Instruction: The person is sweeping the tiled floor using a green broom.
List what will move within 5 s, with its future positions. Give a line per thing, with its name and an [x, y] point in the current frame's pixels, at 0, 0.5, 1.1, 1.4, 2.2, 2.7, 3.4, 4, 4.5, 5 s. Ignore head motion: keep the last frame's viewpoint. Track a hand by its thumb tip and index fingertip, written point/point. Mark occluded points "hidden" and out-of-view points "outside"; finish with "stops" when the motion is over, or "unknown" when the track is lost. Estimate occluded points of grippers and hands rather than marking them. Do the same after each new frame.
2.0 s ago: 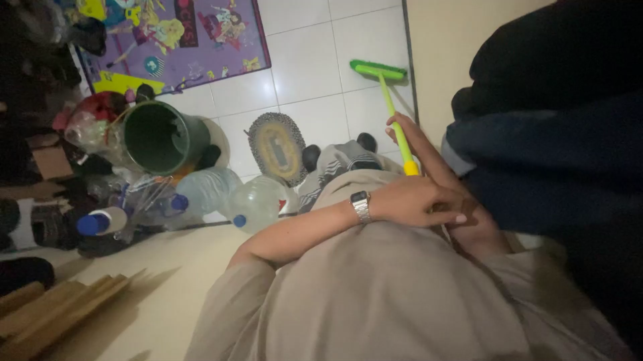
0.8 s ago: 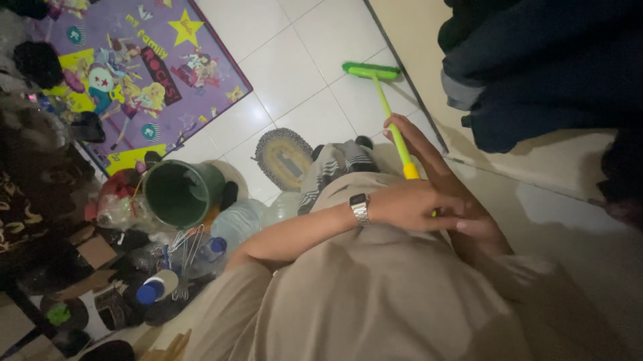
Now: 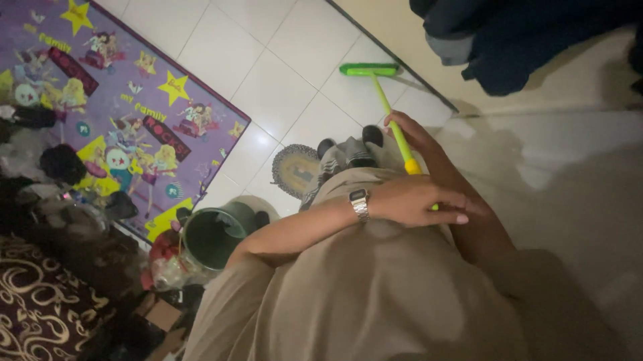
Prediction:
green broom with yellow-green handle: [387, 107] [392, 118] [423, 128] [430, 133] [404, 148] [409, 157] [380, 155] [361, 172] [354, 195] [337, 188]
left hand: [461, 223]/[468, 212] [448, 245]/[446, 233] [480, 266]/[470, 255] [464, 270]/[454, 257] [371, 270]/[371, 262] [383, 279]/[386, 272] [305, 257]/[308, 249] [268, 266]/[278, 257] [254, 290]/[264, 279] [212, 250]/[224, 238]
right hand: [387, 132]/[388, 126] [388, 142]/[390, 138] [407, 149]/[409, 146] [413, 154]/[416, 151] [383, 162]/[386, 161] [386, 164]/[390, 165] [359, 162]/[365, 160] [343, 175]/[348, 172] [340, 190]/[338, 186] [317, 179]/[323, 181]

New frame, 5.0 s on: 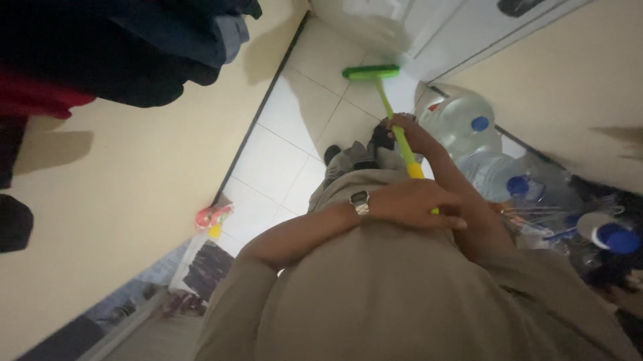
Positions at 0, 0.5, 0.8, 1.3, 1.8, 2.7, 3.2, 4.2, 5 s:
green broom with yellow-green handle: [388, 109] [386, 127] [391, 133] [375, 140] [335, 150] [346, 176] [325, 185] [292, 203] [300, 242]
left hand: [460, 228]/[449, 218] [413, 250]/[413, 243] [416, 250]/[407, 240] [385, 250]/[386, 246] [324, 257]/[333, 250] [336, 293]/[343, 283] [311, 292]/[313, 292] [272, 314]/[278, 311] [286, 353]/[286, 349]
right hand: [387, 136]/[389, 130] [384, 151]/[386, 144] [382, 154]/[384, 146] [366, 155]/[369, 146] [331, 158]/[337, 153] [335, 178]/[342, 171] [317, 183]/[328, 175] [297, 201]/[304, 200] [300, 233]/[304, 231]

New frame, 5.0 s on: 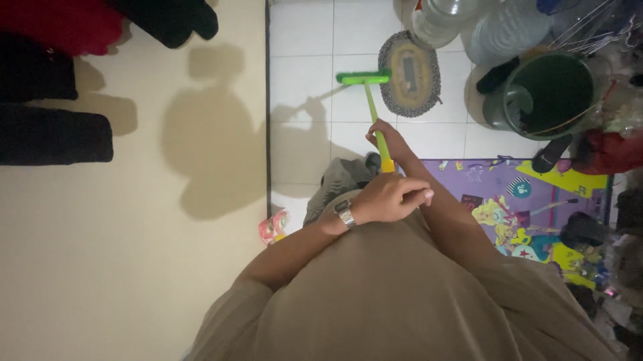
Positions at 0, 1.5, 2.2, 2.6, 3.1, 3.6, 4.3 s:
green broom with yellow-green handle: [374, 113] [374, 168] [379, 186] [356, 213] [348, 231] [365, 250] [391, 265]
left hand: [429, 194]/[426, 200] [438, 265]/[437, 264] [441, 287]/[436, 288] [397, 319]/[396, 320] [387, 353]/[392, 347] outside/[421, 360] outside
right hand: [367, 137]/[370, 132] [374, 183]/[378, 181] [374, 192]/[376, 189] [357, 214]/[359, 210] [356, 228]/[358, 226] [367, 239]/[370, 241] [386, 259]/[388, 255]

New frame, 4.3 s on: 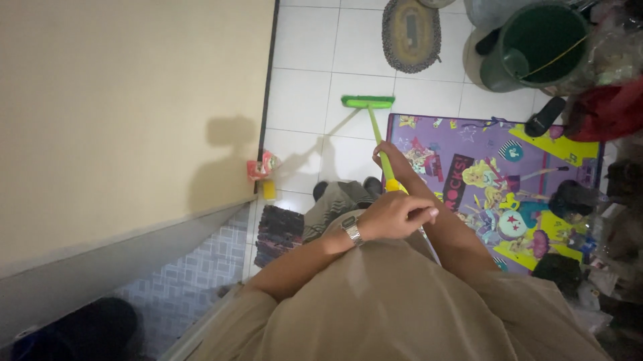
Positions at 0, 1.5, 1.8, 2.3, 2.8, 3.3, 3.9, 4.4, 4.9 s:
green broom with yellow-green handle: [377, 132] [330, 185] [341, 196] [352, 211] [336, 211] [311, 220] [311, 242] [307, 250] [296, 249]
left hand: [435, 213]/[432, 218] [350, 279]/[353, 282] [371, 301]/[370, 302] [390, 326]/[386, 322] [351, 331]/[347, 326] [287, 342]/[289, 331] outside outside outside
right hand: [373, 158]/[375, 153] [339, 194]/[339, 192] [347, 207]/[347, 204] [353, 221]/[355, 219] [339, 222]/[341, 220] [314, 228]/[318, 224] [312, 247]/[314, 245] [308, 253]/[308, 251] [299, 250]/[298, 250]

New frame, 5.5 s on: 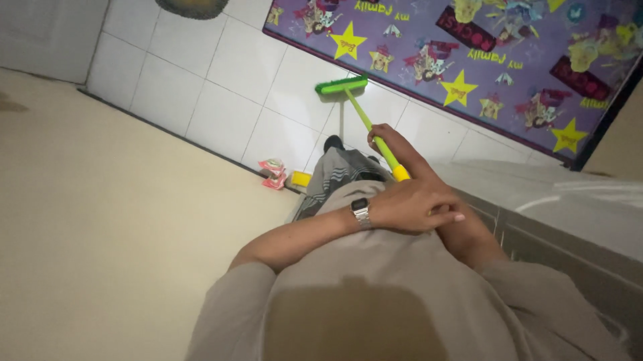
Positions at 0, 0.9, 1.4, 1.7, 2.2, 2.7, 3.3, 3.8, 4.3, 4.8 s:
green broom with yellow-green handle: [366, 119] [407, 144] [426, 149] [436, 152] [435, 146] [412, 138] [414, 147] [411, 126] [378, 111] [359, 127]
left hand: [459, 218]/[458, 208] [484, 267]/[476, 254] [491, 274]/[481, 263] [482, 280]/[475, 271] [442, 261]/[437, 254] [366, 226]/[364, 224] [358, 227]/[360, 229] [345, 194]/[346, 197] [275, 146]/[281, 151] [248, 159]/[254, 164]
right hand: [372, 146]/[370, 144] [405, 152]/[400, 157] [413, 170]/[413, 165] [417, 174]/[418, 168] [407, 169]/[411, 164] [381, 155]/[387, 152] [379, 161]/[383, 156] [376, 140]/[381, 141] [348, 121]/[352, 125] [331, 133]/[334, 135]

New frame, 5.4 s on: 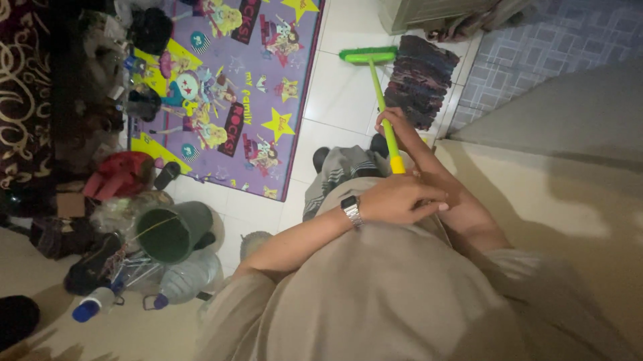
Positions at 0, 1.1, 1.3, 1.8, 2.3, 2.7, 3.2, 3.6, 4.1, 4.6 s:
green broom with yellow-green handle: [381, 100] [331, 148] [338, 159] [352, 181] [331, 200] [317, 216] [346, 229] [371, 235] [366, 251] [330, 269]
left hand: [442, 212]/[444, 204] [348, 260]/[345, 254] [365, 274]/[369, 266] [398, 305]/[399, 295] [361, 323]/[361, 314] [343, 342]/[346, 331] outside/[399, 348] outside/[433, 358] outside outside
right hand: [377, 128]/[379, 123] [332, 162]/[336, 155] [339, 170]/[343, 163] [353, 190]/[356, 182] [337, 203]/[340, 196] [326, 221]/[328, 216] [350, 232]/[353, 228] [371, 236]/[374, 233] [364, 246]/[367, 244] [332, 260]/[335, 258]

